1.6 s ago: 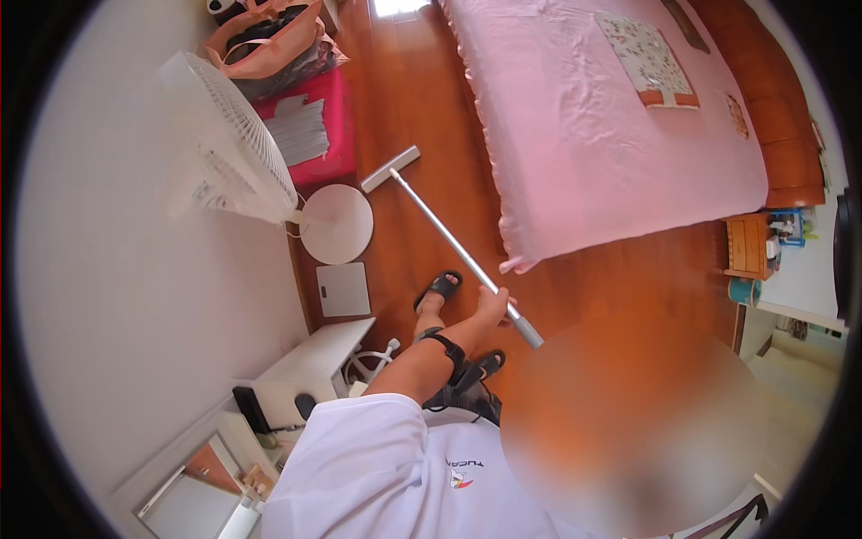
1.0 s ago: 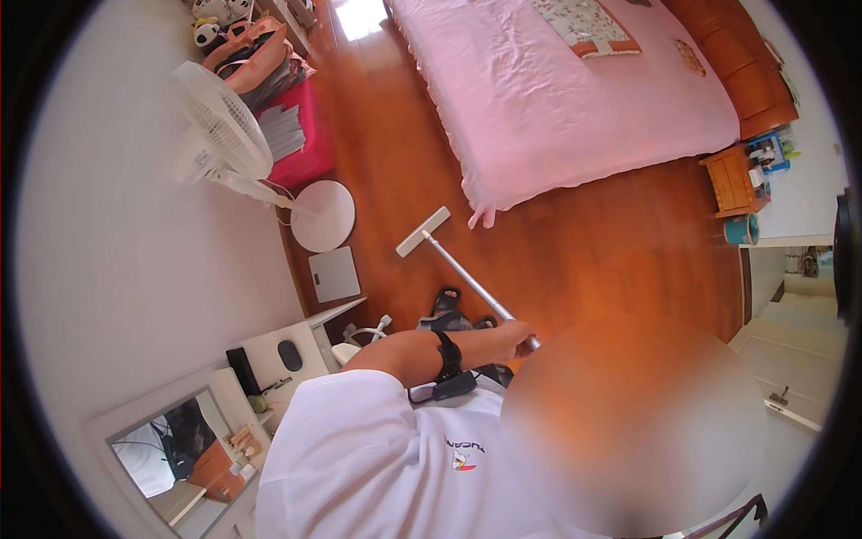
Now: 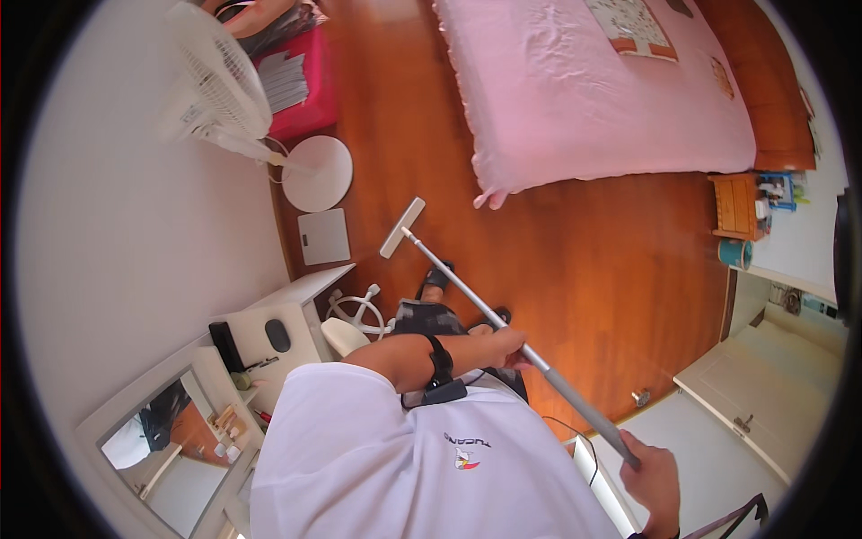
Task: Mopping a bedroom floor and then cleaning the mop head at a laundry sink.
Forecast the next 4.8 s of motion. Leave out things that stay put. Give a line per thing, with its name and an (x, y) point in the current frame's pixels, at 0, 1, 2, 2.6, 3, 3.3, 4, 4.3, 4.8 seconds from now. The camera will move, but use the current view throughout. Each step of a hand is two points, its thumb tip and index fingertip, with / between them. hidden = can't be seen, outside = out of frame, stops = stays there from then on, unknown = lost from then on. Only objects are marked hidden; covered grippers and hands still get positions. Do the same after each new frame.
flat mop with silver telescopic handle: (482, 306) (585, 355) (634, 283) (619, 283) (616, 281) (557, 278) (583, 281) (628, 289) (706, 293)
left hand: (527, 336)/(529, 347) (591, 364)/(592, 370) (653, 289)/(658, 295) (601, 275)/(601, 277) (611, 275)/(610, 275) (553, 268)/(555, 269) (582, 274)/(587, 279) (618, 284)/(623, 290) (693, 293)/(696, 300)
right hand: (631, 464)/(627, 437) (679, 457)/(677, 439) (767, 331)/(759, 315) (724, 311)/(717, 298) (723, 304)/(719, 295) (685, 304)/(680, 294) (707, 315)/(702, 304) (728, 329)/(725, 317) (773, 336)/(771, 329)

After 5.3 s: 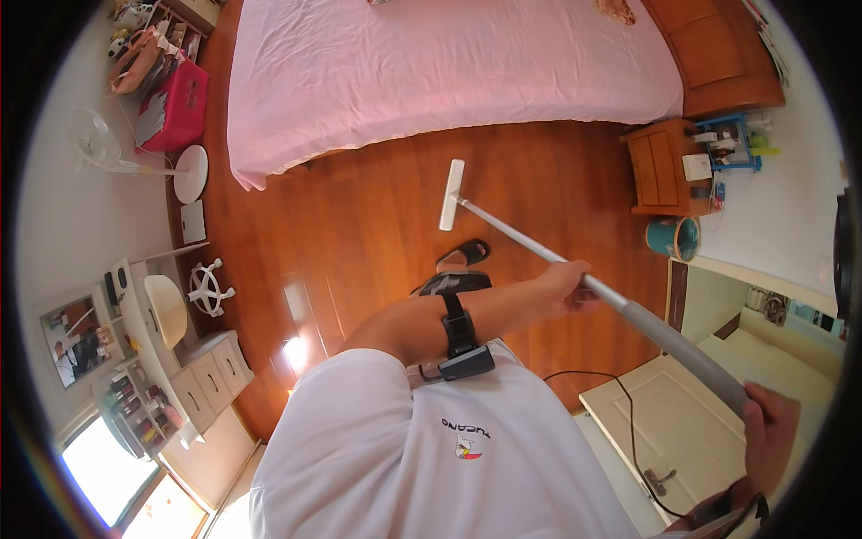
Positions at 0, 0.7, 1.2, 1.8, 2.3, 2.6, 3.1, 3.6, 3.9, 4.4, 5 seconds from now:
flat mop with silver telescopic handle: (555, 259) (556, 260) (537, 268) (590, 250) (670, 286) (693, 296) (723, 311) (713, 299) (708, 304) (705, 318) (691, 313)
left hand: (582, 263)/(587, 275) (544, 257)/(543, 261) (473, 247)/(482, 258) (549, 251)/(555, 257) (628, 274)/(631, 276) (649, 284)/(652, 287) (708, 304)/(711, 308) (715, 302)/(717, 295) (723, 308)/(728, 299) (730, 320)/(733, 312) (722, 312)/(723, 314)
right hand: (747, 409)/(756, 388) (723, 361)/(725, 341) (676, 336)/(667, 316) (722, 320)/(715, 304) (754, 350)/(753, 335) (762, 363)/(762, 350) (786, 403)/(790, 391) (783, 420)/(789, 414) (781, 414)/(786, 409) (784, 408)/(787, 405) (780, 418)/(781, 412)

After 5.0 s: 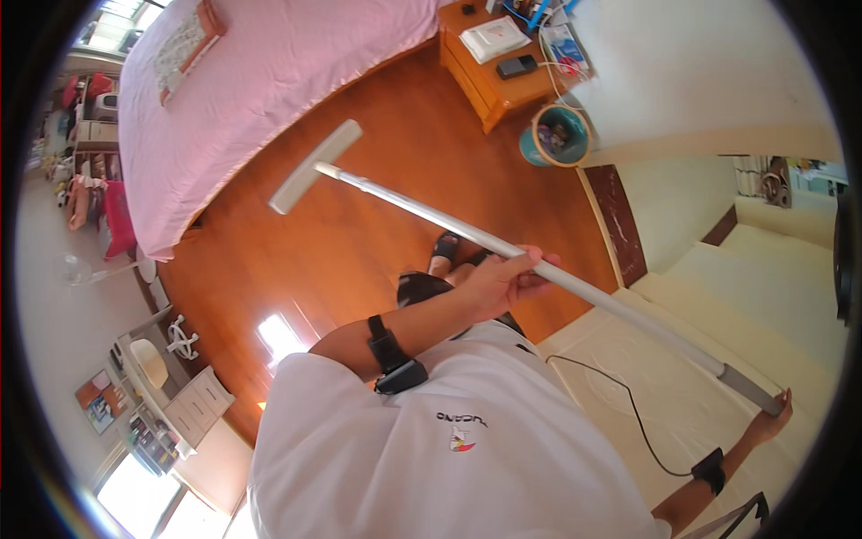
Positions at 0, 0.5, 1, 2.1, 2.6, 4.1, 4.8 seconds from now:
flat mop with silver telescopic handle: (520, 256) (571, 279) (681, 329) (797, 246) (799, 142) (735, 1) outside
left hand: (531, 252)/(541, 255) (570, 267)/(574, 271) (676, 286)/(678, 293) (741, 154)/(743, 161) (754, 77)/(757, 83) outside outside

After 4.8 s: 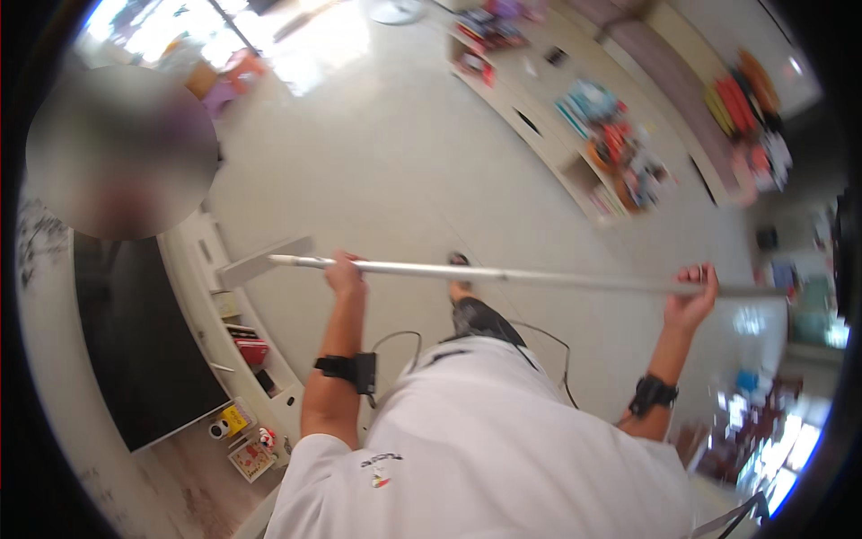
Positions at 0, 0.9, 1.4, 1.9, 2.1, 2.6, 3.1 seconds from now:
flat mop with silver telescopic handle: (465, 272) (347, 41) outside outside outside outside outside
left hand: (342, 253)/(346, 259) (281, 115)/(281, 116) (263, 58)/(265, 60) (272, 26)/(273, 26) (276, 10)/(275, 10) outside outside
right hand: (712, 269)/(703, 279) outside outside outside outside outside outside

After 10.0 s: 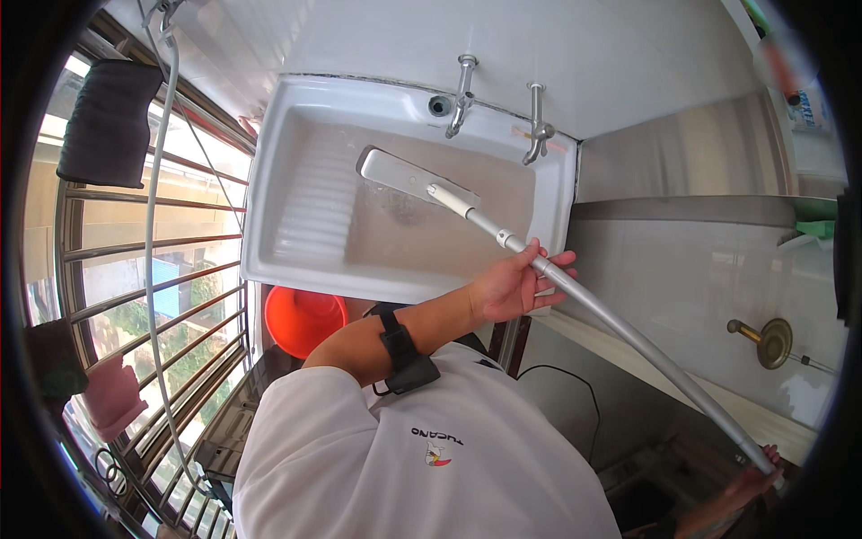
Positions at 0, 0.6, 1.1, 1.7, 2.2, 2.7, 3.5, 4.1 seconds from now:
flat mop with silver telescopic handle: (609, 319) (605, 347) (637, 337) (628, 361) (574, 332) (564, 331) (586, 367) (590, 364)
left hand: (541, 240)/(545, 255) (577, 284)/(581, 299) (511, 214)/(523, 230) (542, 244)/(547, 257) (577, 300)/(568, 299) (557, 322)/(548, 299) (531, 167)/(590, 140) (510, 145)/(532, 133)

